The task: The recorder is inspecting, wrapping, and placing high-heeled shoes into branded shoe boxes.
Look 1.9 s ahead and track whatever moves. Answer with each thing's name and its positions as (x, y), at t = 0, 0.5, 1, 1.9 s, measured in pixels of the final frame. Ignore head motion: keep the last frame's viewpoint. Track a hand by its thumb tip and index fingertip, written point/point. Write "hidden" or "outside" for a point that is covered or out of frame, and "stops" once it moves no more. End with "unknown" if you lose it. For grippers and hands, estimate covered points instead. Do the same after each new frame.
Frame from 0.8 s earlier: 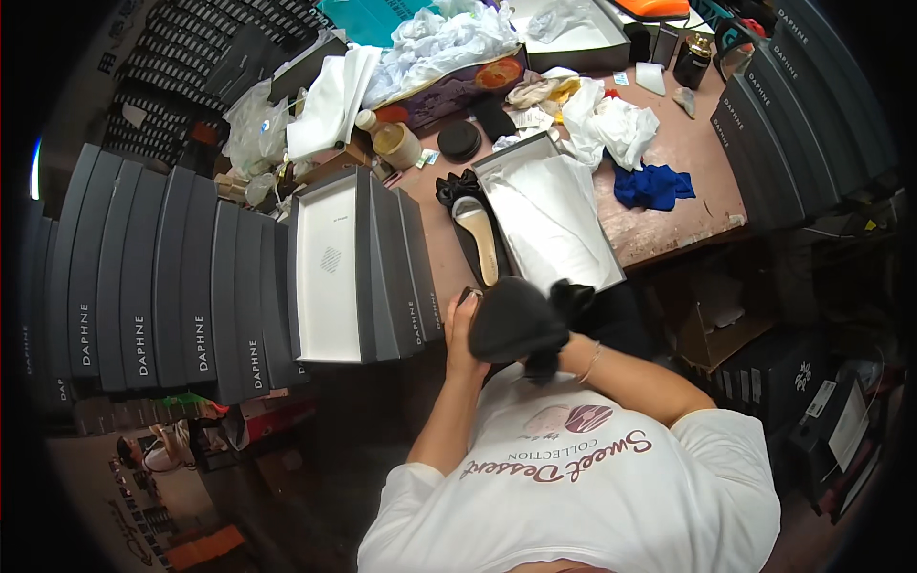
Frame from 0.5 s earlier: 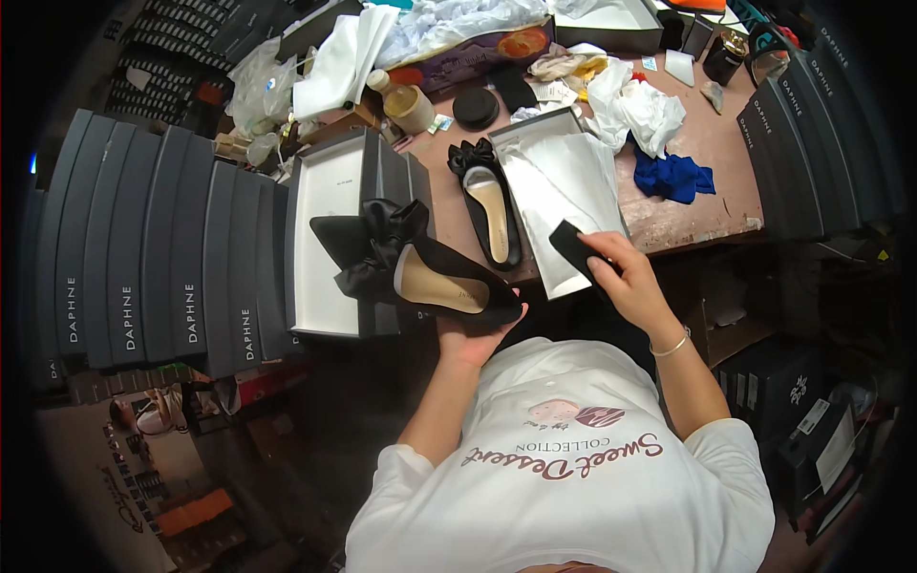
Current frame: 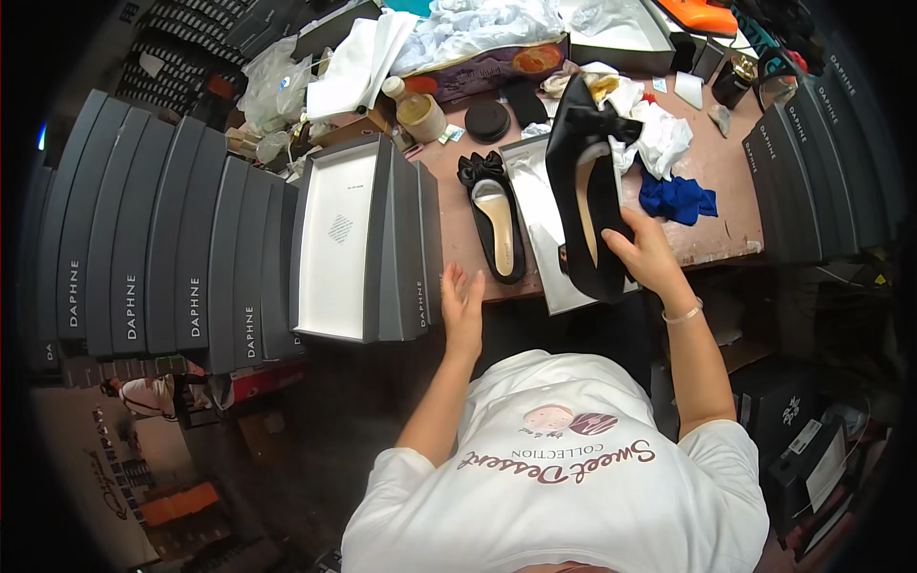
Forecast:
black high-heeled shoe with bow: (587, 186) (560, 231) stops
black high-heeled shoe with bow: (493, 215) (519, 223) (459, 332) (440, 294)
small black cleaning block: (560, 279) (538, 293) (515, 308) hidden
left hand: (485, 276)/(457, 260) (510, 307)/(482, 272) (481, 312)/(520, 307) (458, 287)/(482, 279)
right hand: (603, 237)/(605, 224) (533, 263)/(547, 257) (519, 327)/(507, 290) (537, 340)/(520, 322)

